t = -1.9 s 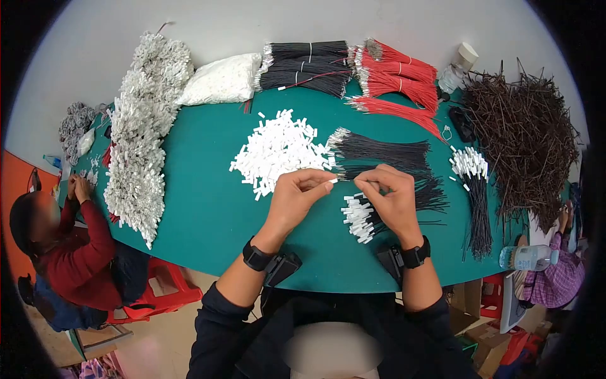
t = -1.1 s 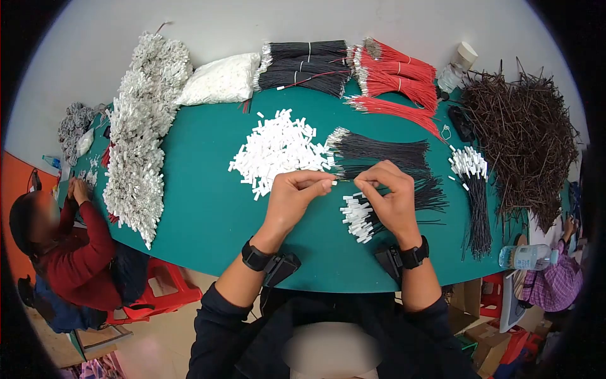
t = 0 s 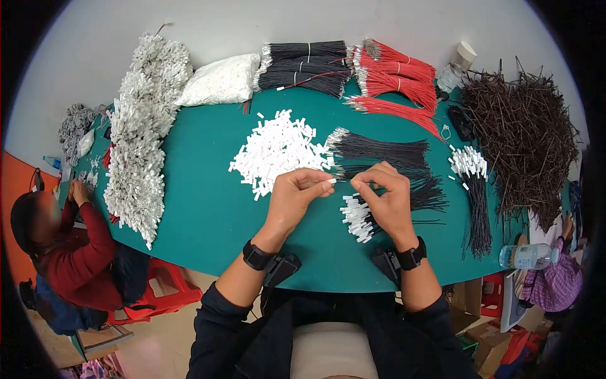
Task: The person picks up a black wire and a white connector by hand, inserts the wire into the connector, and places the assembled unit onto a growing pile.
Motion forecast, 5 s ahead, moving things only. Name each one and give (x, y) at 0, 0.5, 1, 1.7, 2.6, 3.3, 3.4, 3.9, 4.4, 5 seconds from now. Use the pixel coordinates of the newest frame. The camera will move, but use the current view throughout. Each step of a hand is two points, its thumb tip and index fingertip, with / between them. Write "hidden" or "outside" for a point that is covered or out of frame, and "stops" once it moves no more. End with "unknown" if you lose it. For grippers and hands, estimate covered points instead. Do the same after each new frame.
white connector: (331, 181) (335, 185) (336, 188) (365, 196) hidden hidden hidden hidden hidden hidden
black wire: (380, 187) (378, 190) (376, 193) (406, 194) hidden hidden hidden hidden hidden hidden
white connector: hidden hidden hidden hidden hidden (312, 173) (312, 174) (318, 169) (332, 180) (333, 182)
left hand: (329, 183)/(330, 177) (332, 187)/(333, 182) (333, 190)/(335, 185) (352, 205)/(354, 193) (317, 177)/(321, 165) (314, 179)/(314, 169) (314, 181)/(315, 170) (319, 176)/(320, 167) (331, 184)/(333, 174) (327, 181)/(328, 176)
right hand: (354, 184)/(356, 181) (351, 186)/(354, 184) (350, 189)/(351, 185) (384, 168)/(390, 170) (362, 178)/(362, 176) (358, 180)/(358, 175) (357, 181)/(357, 175) (359, 180)/(359, 174) (355, 183)/(356, 179) (356, 184)/(358, 180)

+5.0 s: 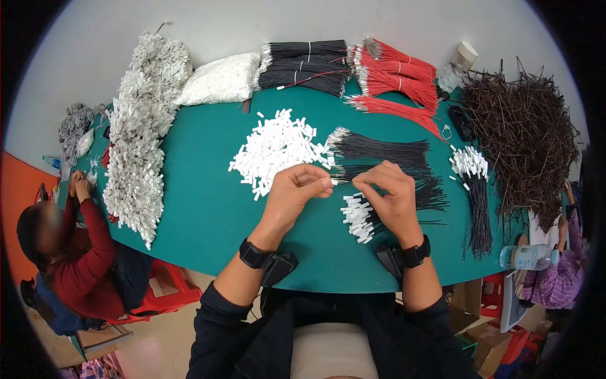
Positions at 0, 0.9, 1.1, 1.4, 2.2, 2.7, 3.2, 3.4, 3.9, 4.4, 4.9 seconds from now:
white connector: (333, 182) (334, 181) (333, 181) (333, 180) (333, 182) (336, 185) (336, 186) (336, 187) (337, 190) (335, 187) (358, 197)
black wire: (382, 187) (382, 188) (382, 187) (382, 187) (380, 189) (378, 191) (377, 191) (377, 193) (377, 195) (380, 188) (400, 200)
right hand: (357, 184)/(359, 180) (358, 184)/(359, 181) (358, 185)/(359, 181) (358, 184)/(360, 180) (354, 185)/(356, 182) (352, 186)/(354, 184) (350, 187)/(353, 186) (350, 188)/(352, 186) (349, 191)/(351, 190) (360, 186)/(367, 185) (364, 183)/(364, 175)

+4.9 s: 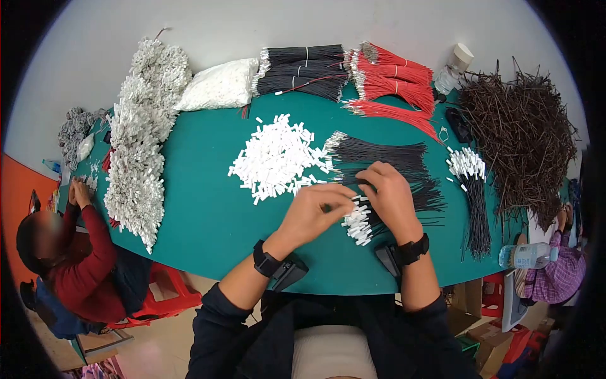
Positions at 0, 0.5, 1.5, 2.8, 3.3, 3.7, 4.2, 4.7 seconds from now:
white connector: hidden (314, 184) (328, 186) (331, 184) (329, 184) (331, 186) (333, 189) (334, 192)
black wire: hidden (379, 181) (381, 187) (379, 190) (378, 190) (376, 192) stops
left hand: (346, 208)/(350, 201) (319, 188)/(320, 177) (324, 183)/(326, 178) (326, 185)/(327, 178) (326, 187)/(328, 178) (328, 188)/(329, 181) (331, 193)/(331, 188) (332, 194)/(332, 189)
right hand: (362, 186)/(361, 179) (359, 182)/(358, 180) (357, 184)/(356, 178) (355, 187)/(356, 183) (354, 189)/(355, 185) (352, 189)/(352, 185) stops

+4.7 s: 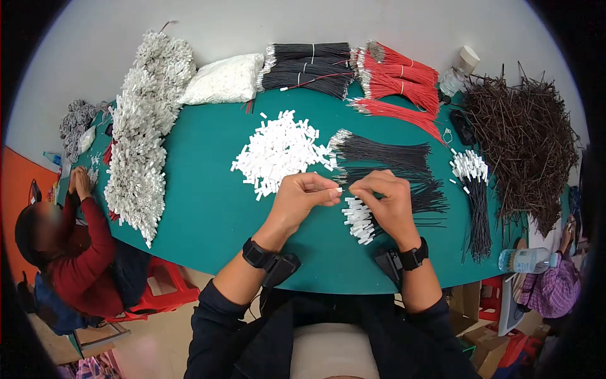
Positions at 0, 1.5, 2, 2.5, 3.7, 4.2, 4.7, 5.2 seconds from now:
white connector: (338, 189) (361, 197) hidden hidden hidden hidden hidden hidden
black wire: (379, 195) (404, 200) hidden hidden hidden hidden hidden hidden
white connector: hidden hidden (313, 178) (325, 172) (333, 181) stops
black wire: hidden hidden (383, 178) (385, 181) (386, 189) stops
left hand: (336, 192)/(336, 187) (351, 203)/(353, 192) (316, 183)/(315, 172) (322, 178)/(321, 171) (331, 186)/(332, 177) (331, 182)/(334, 179) (332, 184)/(333, 184) (333, 185)/(333, 184)
right hand: (353, 191)/(355, 187) (371, 180)/(374, 175) (365, 181)/(365, 177) (364, 178)/(365, 172) (362, 186)/(363, 179) (360, 185)/(363, 181) (358, 187)/(360, 184) (359, 187)/(361, 186)

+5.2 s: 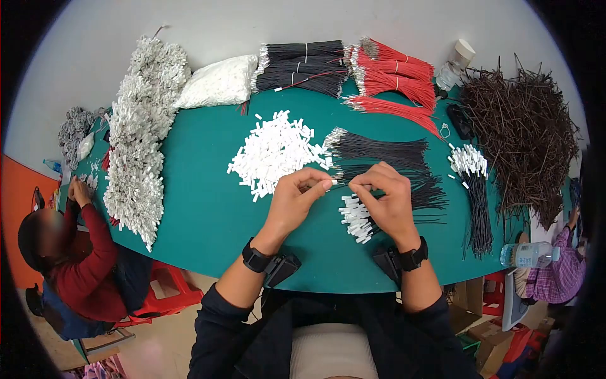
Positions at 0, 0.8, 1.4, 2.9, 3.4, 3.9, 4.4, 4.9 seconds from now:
white connector: (333, 182) (336, 184) (337, 186) hidden (342, 194) stops
white connector: hidden hidden hidden hidden hidden (303, 182) (321, 176) (327, 182)
left hand: (329, 184)/(328, 183) (334, 187)/(333, 186) (334, 187)/(335, 189) (318, 194)/(318, 186) (329, 189)/(327, 188) (305, 186)/(305, 177) (324, 179)/(326, 172) (322, 181)/(324, 174)

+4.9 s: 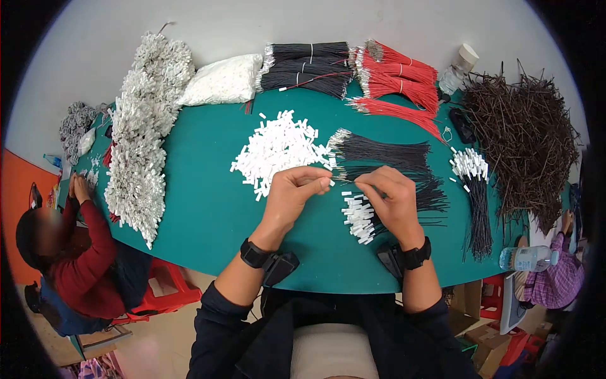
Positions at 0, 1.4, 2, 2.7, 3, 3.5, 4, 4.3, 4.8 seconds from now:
white connector: (330, 183) (336, 188) (338, 188) (339, 190) (341, 190) (360, 197) hidden hidden hidden
black wire: (383, 189) (380, 195) (379, 198) (378, 198) (379, 198) (403, 201) hidden hidden hidden
white connector: hidden hidden hidden hidden hidden hidden hidden (297, 180) (327, 182)
left hand: (327, 181)/(328, 174) (333, 188)/(333, 184) (333, 188)/(334, 185) (336, 190)/(336, 187) (338, 190)/(338, 187) (353, 204)/(356, 194) (308, 193)/(309, 181) (303, 184)/(302, 174) (328, 185)/(332, 175)
right hand: (360, 185)/(362, 181) (355, 191)/(357, 187) (352, 192)/(355, 190) (351, 193)/(353, 190) (353, 192)/(355, 190) (369, 185)/(369, 176) (366, 179)/(366, 177) (363, 178)/(365, 174) (358, 186)/(360, 182)

